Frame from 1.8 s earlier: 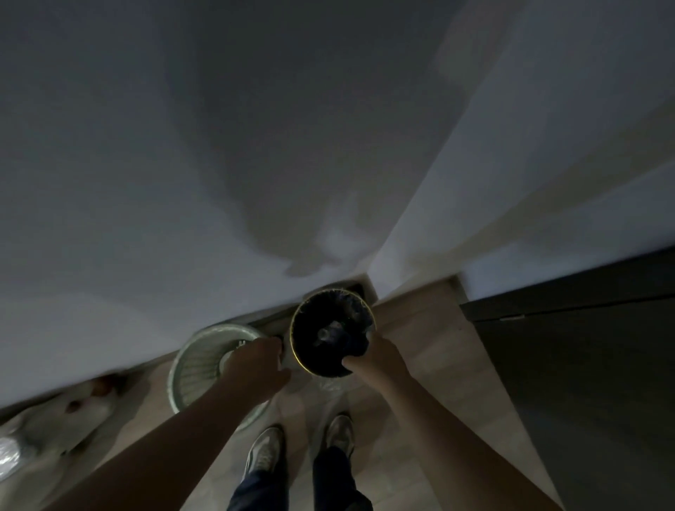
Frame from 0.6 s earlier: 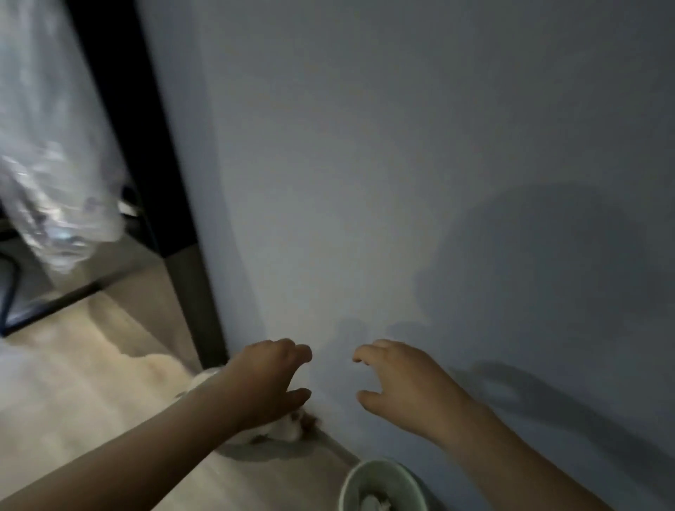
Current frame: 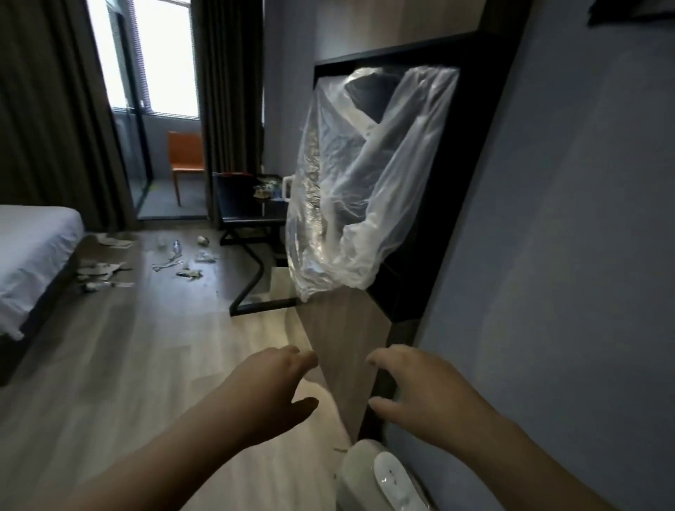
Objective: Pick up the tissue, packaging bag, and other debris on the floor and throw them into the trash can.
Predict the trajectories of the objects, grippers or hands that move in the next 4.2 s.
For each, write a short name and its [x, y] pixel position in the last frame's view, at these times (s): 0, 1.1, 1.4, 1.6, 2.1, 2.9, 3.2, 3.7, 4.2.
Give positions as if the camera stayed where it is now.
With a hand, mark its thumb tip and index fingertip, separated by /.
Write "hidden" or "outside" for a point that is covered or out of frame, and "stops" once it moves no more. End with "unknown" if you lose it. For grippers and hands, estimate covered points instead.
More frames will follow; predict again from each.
left hand: [327, 392]/[330, 353] [161, 215]/[158, 208] [157, 204]/[156, 198] [160, 195]/[158, 191] [170, 180]/[169, 177] [164, 172]/[165, 171] [169, 169]/[169, 169] [172, 170]/[171, 170] [170, 185]/[170, 186]
right hand: [365, 389]/[363, 355] [187, 207]/[185, 197] [178, 199]/[177, 190] [181, 193]/[180, 186] [189, 178]/[188, 173] [180, 174]/[183, 172] [186, 172]/[188, 171] [189, 173]/[192, 173] [185, 184]/[189, 184]

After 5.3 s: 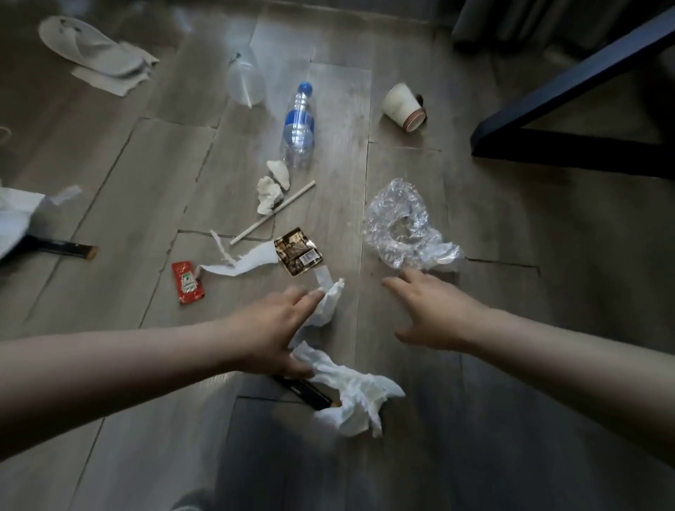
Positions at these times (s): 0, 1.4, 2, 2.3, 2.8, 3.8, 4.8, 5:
crumpled white tissue with black wrapper: [351, 392] [359, 396] [358, 402] [360, 398] [363, 392] [376, 376] [370, 346] [368, 344]
left hand: [319, 369]/[327, 282] [351, 414]/[333, 332] [306, 415]/[305, 356] [307, 390]/[300, 371] [311, 387]/[299, 324] [363, 371]/[329, 339] [361, 346]/[330, 324] [353, 345]/[343, 339]
right hand: [392, 329]/[383, 280] [417, 363]/[409, 306] [411, 384]/[405, 323] [409, 395]/[402, 333] [426, 384]/[421, 326] [426, 386]/[420, 331] [426, 284]/[436, 237] [405, 266]/[428, 206]

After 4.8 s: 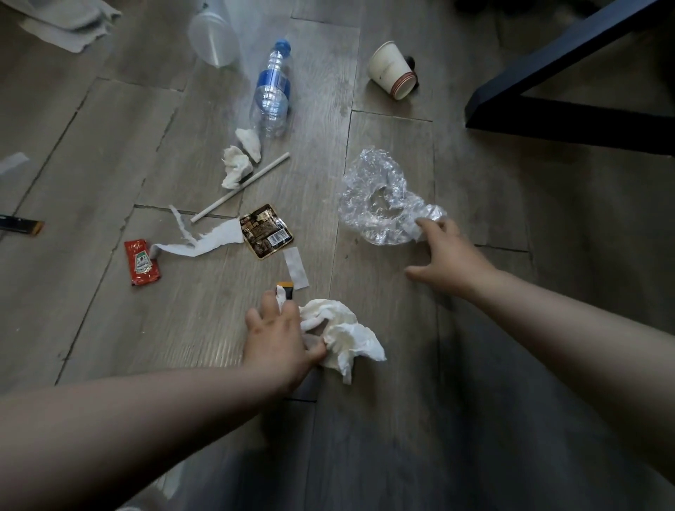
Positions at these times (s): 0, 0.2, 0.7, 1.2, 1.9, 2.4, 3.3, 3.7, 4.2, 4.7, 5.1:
crumpled white tissue with black wrapper: [340, 335] [337, 333] [262, 332] [208, 316] [155, 330] [82, 354] [188, 318] [192, 317] [192, 314] [187, 312] [183, 313]
crumpled clear plastic wrap: [384, 200] [378, 197] [351, 202] [325, 210] [335, 218] [335, 218] [340, 217] [348, 221] [347, 231] [302, 180] [288, 190]
red ketchup packet: [141, 261] [141, 261] [141, 261] [141, 261] [141, 261] [134, 254] [287, 269] [290, 264] [313, 258] [301, 204] [275, 247]
brown and gold sachet: [266, 231] [266, 231] [266, 231] [266, 231] [268, 234] [275, 236] [275, 236] [275, 236] [275, 236] [275, 236] [258, 248]
torn white tissue strip: [206, 240] [206, 240] [206, 240] [206, 240] [238, 275] [208, 244] [300, 259] [266, 258] [292, 266] hidden hidden
left hand: [329, 335]/[298, 311] [321, 334]/[309, 327] [235, 348]/[222, 346] [180, 339]/[172, 334] [129, 353]/[116, 349] [51, 384]/[34, 388] [160, 342]/[151, 337] [163, 338]/[155, 336] [165, 335]/[153, 332] [161, 333]/[150, 329] [151, 337]/[142, 332]
right hand: [404, 269]/[417, 216] [381, 248]/[409, 182] [328, 261]/[354, 227] [277, 254]/[285, 221] [266, 293]/[273, 275] [148, 304]/[118, 275] [288, 289]/[322, 206] [277, 266]/[318, 217] [301, 265]/[311, 247] [289, 219]/[295, 191] [265, 256]/[264, 191]

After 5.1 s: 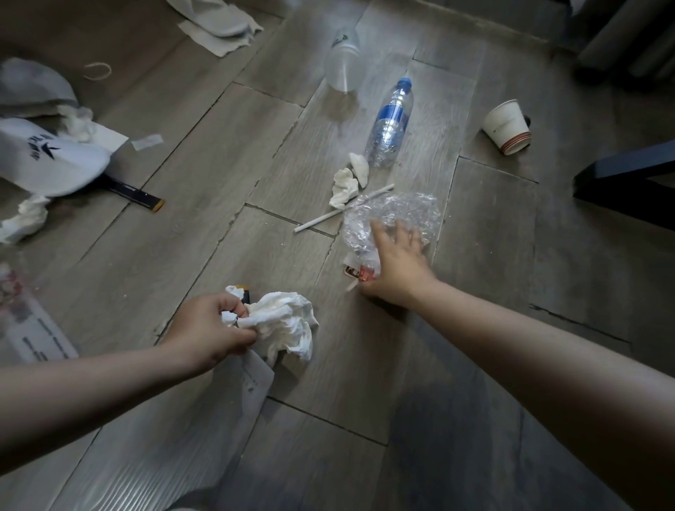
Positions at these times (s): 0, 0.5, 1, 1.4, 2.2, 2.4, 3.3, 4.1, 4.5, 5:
crumpled white tissue with black wrapper: [283, 322] [284, 318] [289, 318] [287, 318] [290, 317] [291, 317] [411, 257] hidden hidden hidden
crumpled clear plastic wrap: [392, 221] [392, 237] [394, 237] [392, 243] [394, 244] [393, 249] [550, 291] hidden hidden hidden
red ketchup packet: [366, 274] [367, 284] hidden hidden [390, 327] [389, 325] [532, 397] hidden hidden hidden
brown and gold sachet: [352, 272] [354, 278] [357, 271] [357, 285] [363, 283] [380, 289] [513, 341] hidden hidden hidden
left hand: [249, 337]/[246, 332] [253, 332]/[251, 326] [258, 333]/[255, 329] [257, 334]/[254, 330] [263, 332]/[256, 327] [259, 330]/[256, 325] [377, 279]/[367, 275] unknown
right hand: [360, 282]/[373, 218] [352, 279]/[366, 243] [360, 278]/[374, 256] [362, 288]/[369, 260] [360, 291]/[367, 257] [366, 286]/[370, 255] [519, 309]/[527, 282] unknown

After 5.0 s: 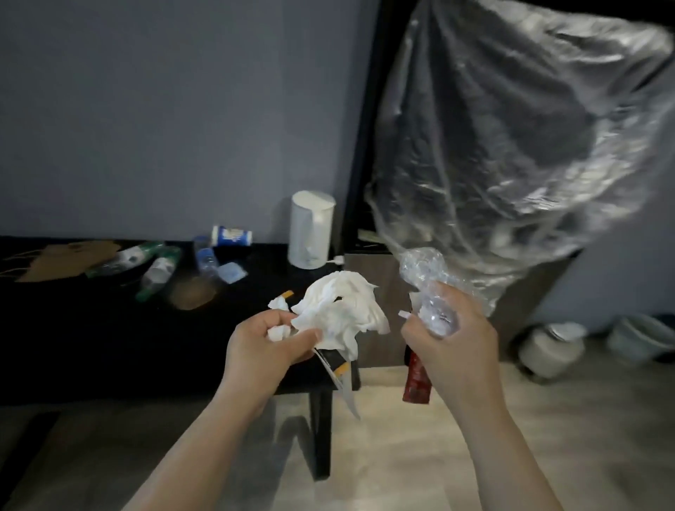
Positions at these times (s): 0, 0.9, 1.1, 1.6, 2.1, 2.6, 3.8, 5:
crumpled white tissue with black wrapper: [340, 310] [662, 436] outside outside outside outside outside [669, 310]
crumpled clear plastic wrap: [430, 287] outside outside outside outside outside outside outside
red ketchup packet: [418, 379] outside outside outside outside outside outside outside
left hand: [320, 334]/[312, 330] outside outside outside outside outside outside outside
right hand: [404, 319]/[419, 282] outside outside outside outside outside outside outside

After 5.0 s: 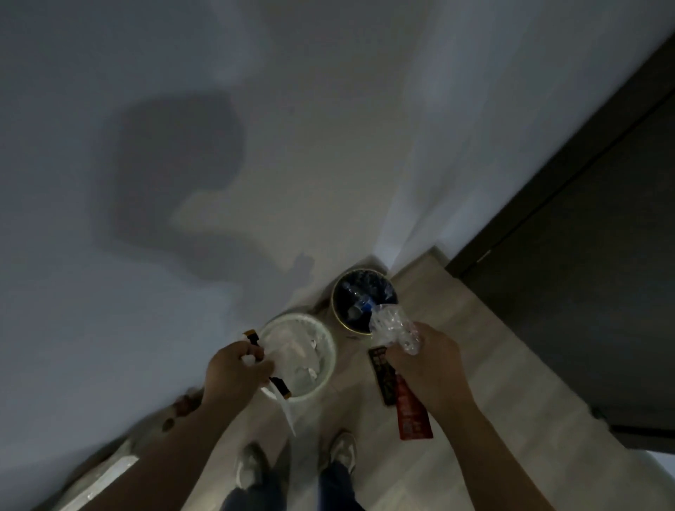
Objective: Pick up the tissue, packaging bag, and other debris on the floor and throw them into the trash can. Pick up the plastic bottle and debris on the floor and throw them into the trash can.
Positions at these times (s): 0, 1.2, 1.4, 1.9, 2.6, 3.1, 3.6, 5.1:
crumpled clear plastic wrap: [393, 327] [339, 346] [318, 341] [298, 338] [296, 340] [296, 340] hidden hidden
red ketchup packet: [411, 411] [341, 380] [308, 373] hidden hidden hidden hidden hidden
brown and gold sachet: [383, 375] [328, 364] [306, 357] hidden hidden hidden hidden hidden
left hand: [270, 361]/[263, 363] [284, 366]/[281, 361] [272, 373]/[270, 369] [251, 372]/[250, 367] [239, 361]/[240, 351] [208, 289]/[206, 266] unknown
right hand: [391, 348]/[395, 350] [331, 349]/[335, 349] [310, 344]/[314, 341] [278, 353]/[291, 337] [278, 353]/[279, 340] [273, 272]/[260, 245] unknown

